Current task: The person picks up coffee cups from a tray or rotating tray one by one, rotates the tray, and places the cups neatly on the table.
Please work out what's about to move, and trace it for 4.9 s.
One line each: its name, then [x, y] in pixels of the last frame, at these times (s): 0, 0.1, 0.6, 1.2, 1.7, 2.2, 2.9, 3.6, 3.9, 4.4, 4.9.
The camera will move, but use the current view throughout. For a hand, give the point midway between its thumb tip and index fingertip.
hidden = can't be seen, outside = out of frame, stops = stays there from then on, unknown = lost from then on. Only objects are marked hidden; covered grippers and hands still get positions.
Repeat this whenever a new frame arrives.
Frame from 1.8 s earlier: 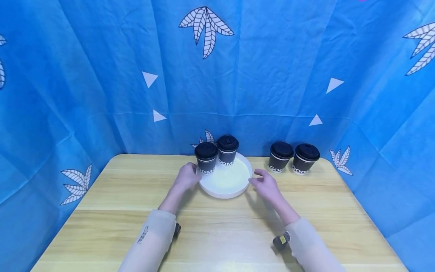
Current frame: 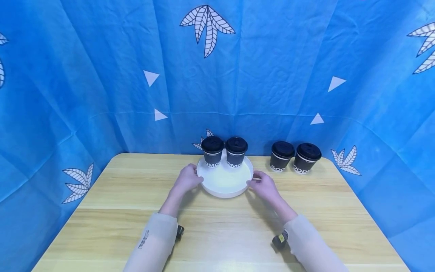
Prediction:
black lidded coffee cup: [236, 152] [236, 152] [239, 154] [241, 155] [242, 158] stops
black lidded coffee cup: [213, 151] [213, 151] [216, 149] [219, 148] [222, 147] stops
right hand: [248, 178] [248, 178] [253, 172] [250, 172] [250, 174] [249, 177] [254, 166] [249, 158] [246, 158] [243, 160] [242, 160]

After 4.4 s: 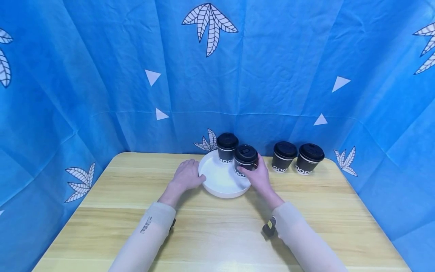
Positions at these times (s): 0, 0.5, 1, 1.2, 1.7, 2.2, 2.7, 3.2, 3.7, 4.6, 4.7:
black lidded coffee cup: [245, 160] [245, 160] [246, 159] [246, 159] [248, 156] [253, 156] [259, 157] [265, 160] [271, 162] [283, 165] [285, 166]
right hand: [245, 160] [244, 160] [244, 159] [245, 159] [247, 156] [252, 156] [259, 158] [265, 159] [270, 162] [283, 166] [285, 166]

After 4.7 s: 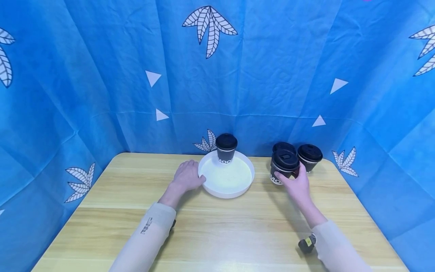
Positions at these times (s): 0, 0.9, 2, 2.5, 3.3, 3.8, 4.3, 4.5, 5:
black lidded coffee cup: [283, 166] [301, 171] [317, 175] [320, 177] stops
right hand: [284, 167] [301, 172] [318, 176] [320, 179] [326, 172] [326, 164] [312, 159] [305, 159] [289, 160]

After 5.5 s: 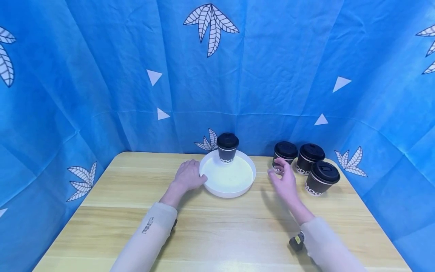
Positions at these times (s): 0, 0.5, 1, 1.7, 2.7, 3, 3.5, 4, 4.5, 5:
black lidded coffee cup: [228, 147] [228, 147] [228, 147] [229, 148] [234, 149] [235, 148] [237, 150] [239, 150] [241, 151] [243, 153]
right hand: [271, 165] [256, 170] [253, 172] [252, 175] [253, 173] [252, 170] [252, 172] [252, 176] stops

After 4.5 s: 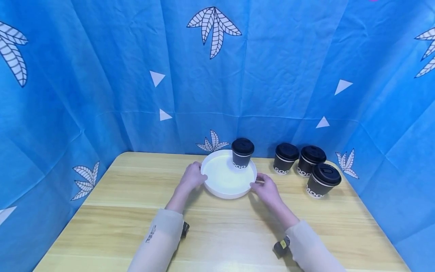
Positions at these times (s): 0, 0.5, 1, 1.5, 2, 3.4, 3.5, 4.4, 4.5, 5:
black lidded coffee cup: [242, 153] [245, 154] [246, 156] [247, 157] [248, 158] [250, 162] stops
right hand: [252, 179] [253, 178] [254, 173] [253, 176] [253, 178] [257, 163] [255, 162] [250, 160] stops

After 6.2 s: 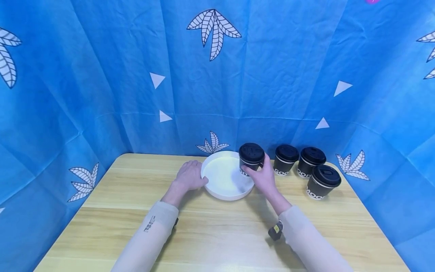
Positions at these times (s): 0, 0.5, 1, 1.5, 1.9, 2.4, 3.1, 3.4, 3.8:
black lidded coffee cup: [251, 159] [254, 158] [259, 160] [261, 160] [264, 161] [267, 162] [272, 165] [275, 166] [279, 169]
right hand: [250, 159] [254, 159] [257, 160] [260, 161] [262, 161] [266, 162] [272, 165] [274, 166] [278, 169]

